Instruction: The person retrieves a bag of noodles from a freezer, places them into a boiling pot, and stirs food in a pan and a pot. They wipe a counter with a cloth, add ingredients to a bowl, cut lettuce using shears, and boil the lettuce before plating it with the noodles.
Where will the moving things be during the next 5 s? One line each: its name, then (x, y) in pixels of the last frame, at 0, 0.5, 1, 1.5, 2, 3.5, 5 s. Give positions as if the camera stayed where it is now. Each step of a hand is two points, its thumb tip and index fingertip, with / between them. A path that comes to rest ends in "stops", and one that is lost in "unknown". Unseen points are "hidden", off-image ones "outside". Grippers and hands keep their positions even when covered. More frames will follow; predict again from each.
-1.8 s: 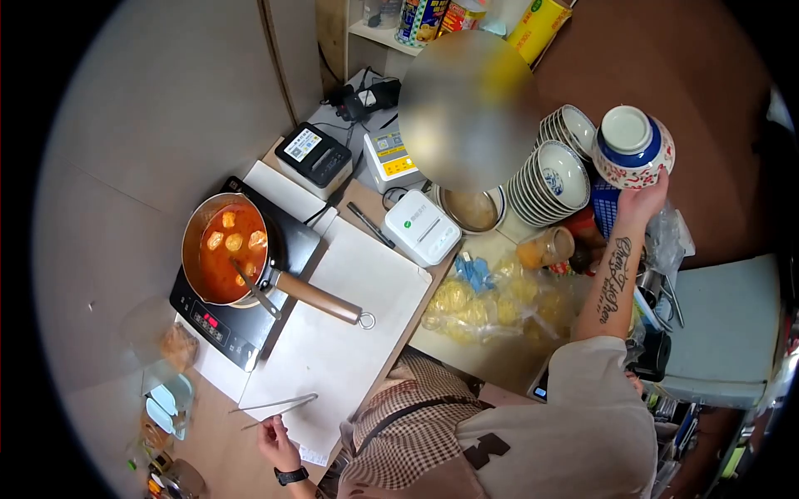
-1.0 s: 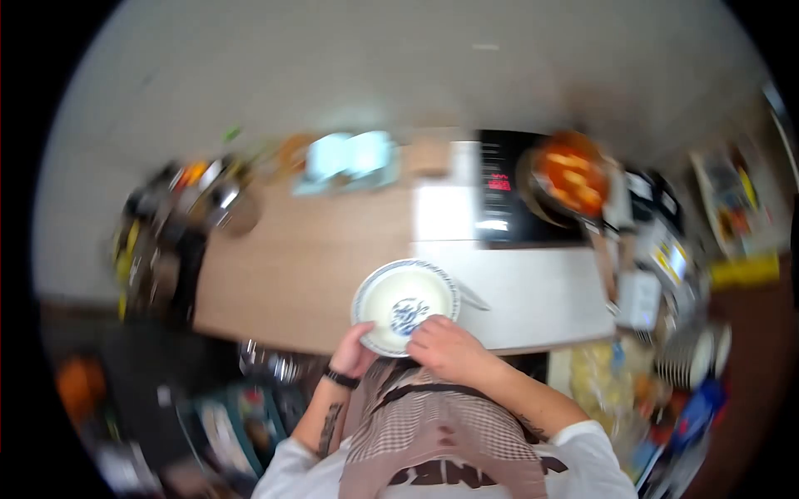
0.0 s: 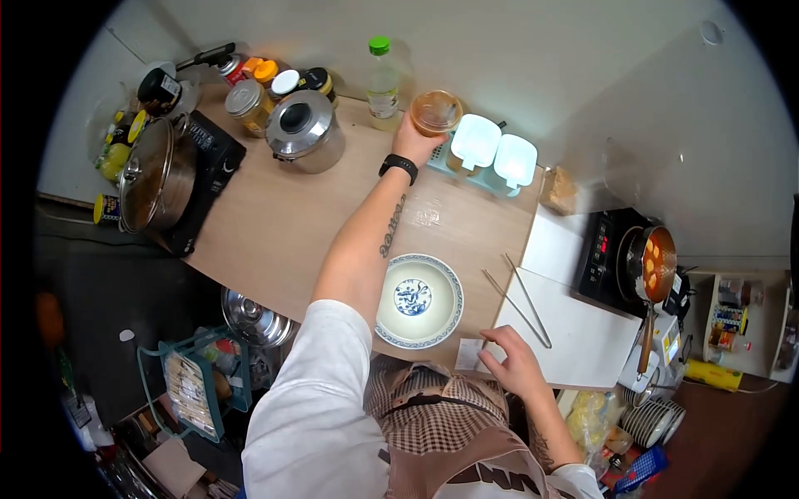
clear plastic sauce cup: (434, 114) (473, 344) (557, 390) (563, 379) (566, 382) (318, 399) (326, 394)
clear round plastic lid: (436, 110) (479, 339) (549, 387) (595, 347) (587, 342) stops
black sauce spoon: hidden hidden hidden (553, 377) (558, 380) (331, 392) (337, 385)
blue cloth: (605, 404) (605, 404) (605, 404) (605, 404) (622, 407) (373, 149) (303, 184)
left hand: (447, 136)/(422, 107) (462, 357)/(457, 305) (529, 401)/(535, 365) (546, 396)/(553, 353) (551, 401)/(555, 358) (339, 409)/(308, 376) (349, 404)/(320, 372)
right hand: (483, 354)/(486, 335) (478, 380)/(477, 320) (559, 413)/(563, 368) (604, 368)/(610, 362) (625, 416)/(625, 418) (363, 168)/(361, 144) (308, 194)/(291, 183)

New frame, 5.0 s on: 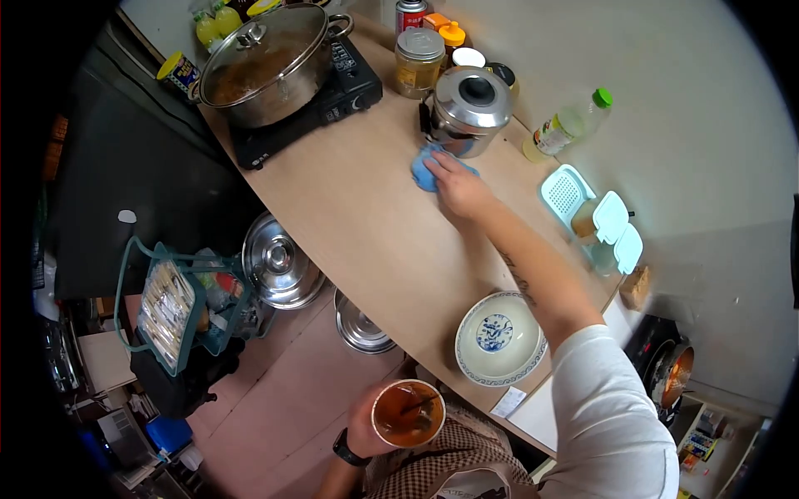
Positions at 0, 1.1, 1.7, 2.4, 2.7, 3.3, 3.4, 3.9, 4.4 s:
clear plastic sauce cup: (408, 414) (417, 426) (536, 419) (545, 417) (538, 395) (500, 367) (499, 367) (500, 371) (545, 404)
black sauce spoon: (418, 405) (426, 415) (535, 403) (557, 433) (532, 397) (519, 359) (522, 347) (552, 358) (524, 401)
blue cloth: (437, 168) (485, 239) (510, 213) stops
small lidded steel pot: (469, 110) (506, 134) stops
left hand: (423, 430)/(402, 385) (428, 445)/(407, 396) (519, 425)/(529, 381) (520, 414)/(537, 381) (506, 392)/(528, 360) (484, 375)/(478, 332) (482, 375)/(476, 333) (482, 377)/(482, 335) (524, 414)/(531, 370)
right hand: (444, 182)/(429, 161) (500, 257)/(477, 249) (573, 411)/(576, 401) (570, 447)/(573, 443) (556, 399)/(549, 399) (541, 371)/(542, 366) (543, 361)/(543, 357) (586, 371)/(581, 371) (594, 412)/(615, 396)

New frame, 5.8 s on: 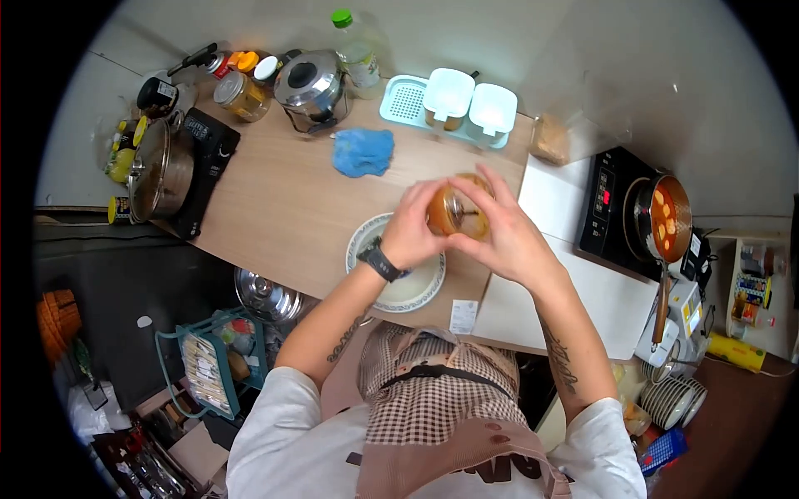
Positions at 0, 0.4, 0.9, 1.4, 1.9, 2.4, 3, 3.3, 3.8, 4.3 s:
clear plastic sauce cup: (458, 208) (408, 80) stops
clear round plastic lid: (464, 206) (410, 73) stops
yellow seasoning box with blue lid: (447, 99) (447, 99) (447, 99) (451, 97) (440, 264) (414, 333) (405, 330) (379, 326) (324, 315) (392, 251)
small dark seasoning spoon: hidden hidden hidden hidden (451, 262) (422, 336) (413, 333) (398, 314) (399, 259) hidden
left hand: (455, 235)/(445, 181) (419, 106)/(389, 83) (324, 282)/(314, 262) (452, 110)/(452, 122) (426, 319)/(435, 309) (415, 380)/(417, 365) (407, 373)/(407, 359) (387, 369)/(384, 354) (337, 354)/(336, 345) (377, 301)/(379, 294)
right hand: (461, 243)/(463, 182) (426, 234)/(430, 199) (380, 159)/(375, 154) (479, 270)/(479, 253) (496, 248)/(491, 218) (475, 324)/(451, 316) (437, 332)/(435, 325) (436, 301)/(430, 304) (432, 278)/(427, 269) (510, 282)/(500, 262)

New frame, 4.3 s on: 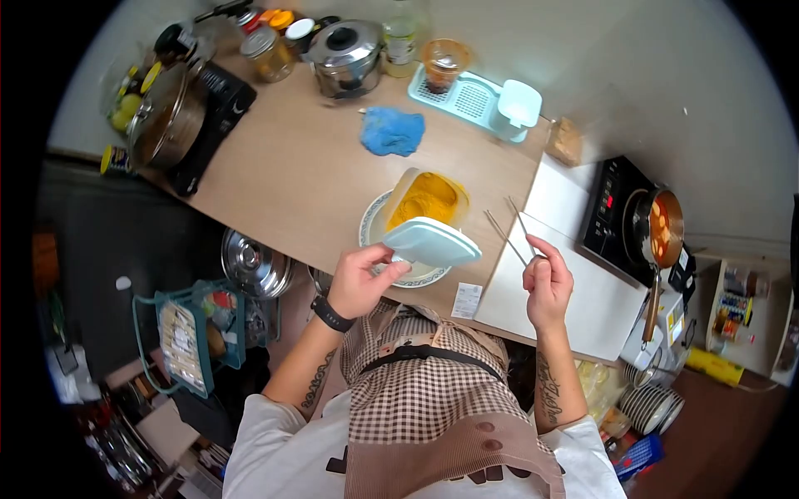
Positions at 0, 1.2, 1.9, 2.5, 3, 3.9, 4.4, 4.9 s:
yellow seasoning box with blue lid: (427, 215) (484, 87) stops
blue plastic basket: (638, 457) (638, 457) (638, 457) (648, 458) (653, 458) (671, 423) stops
left hand: (402, 266)/(403, 260) (344, 238)/(343, 231) (373, 260)/(383, 258) (510, 351)/(507, 344) (570, 370)/(568, 364) (584, 371)/(582, 369) (601, 391)/(598, 382) (612, 399)/(613, 389)
right hand: (537, 257)/(527, 238) (565, 265)/(568, 249) (512, 382)/(506, 360) (644, 475)/(646, 479) (645, 472)/(647, 473) (617, 453)/(614, 454) (615, 451)/(624, 450) (625, 464)/(634, 465)

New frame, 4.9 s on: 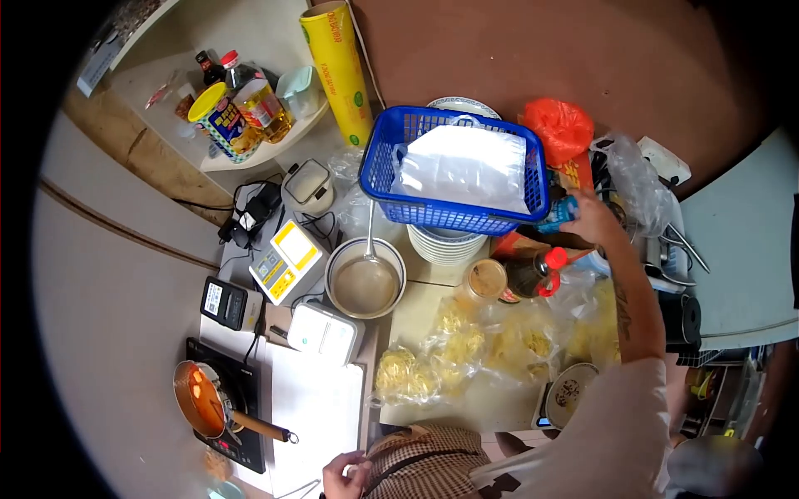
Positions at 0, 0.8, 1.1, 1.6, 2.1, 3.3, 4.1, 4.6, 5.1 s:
blue plastic basket: (454, 168) (454, 168) (462, 166) (574, 188) (568, 192) (569, 183) stops
blue can: (558, 212) (351, 471) (338, 480) (342, 471) (349, 477) outside outside outside (319, 495)
left hand: (368, 465)/(360, 454) (381, 497)/(347, 456) (354, 497)/(328, 462) (360, 488)/(336, 456) (374, 491)/(342, 463) outside outside outside outside/(300, 477)
right hand: (567, 228)/(572, 190) (553, 180)/(579, 157) (538, 176)/(533, 173) (633, 206)/(627, 199) (637, 195)/(658, 176) outside (420, 482)/(421, 472) (382, 446)/(382, 435) (439, 414)/(438, 401)

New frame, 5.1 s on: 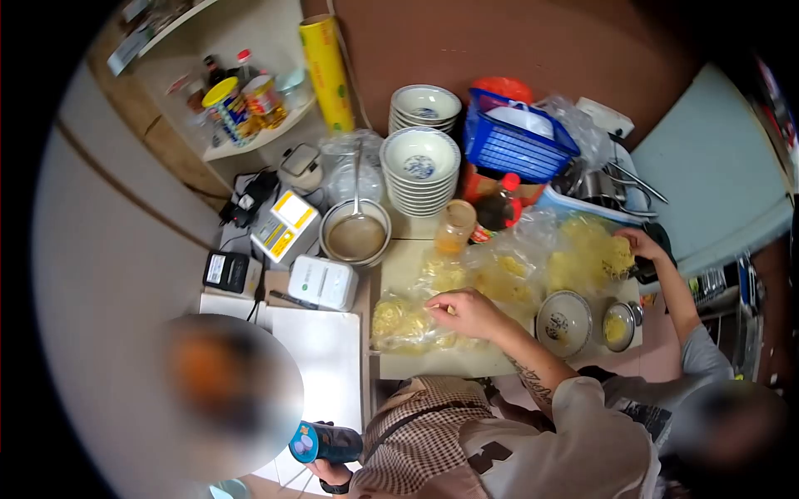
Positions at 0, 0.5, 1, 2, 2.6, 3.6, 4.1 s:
blue can: (325, 443) (336, 425) (325, 463) outside stops
large kitchen knife: hidden (568, 175) (510, 352) outside outside outside outside
left hand: (312, 457)/(304, 427) (320, 439)/(318, 408) (328, 475)/(319, 450) outside outside outside outside
right hand: (434, 314)/(431, 306) (567, 180)/(576, 172) (618, 182)/(621, 172) outside outside outside outside

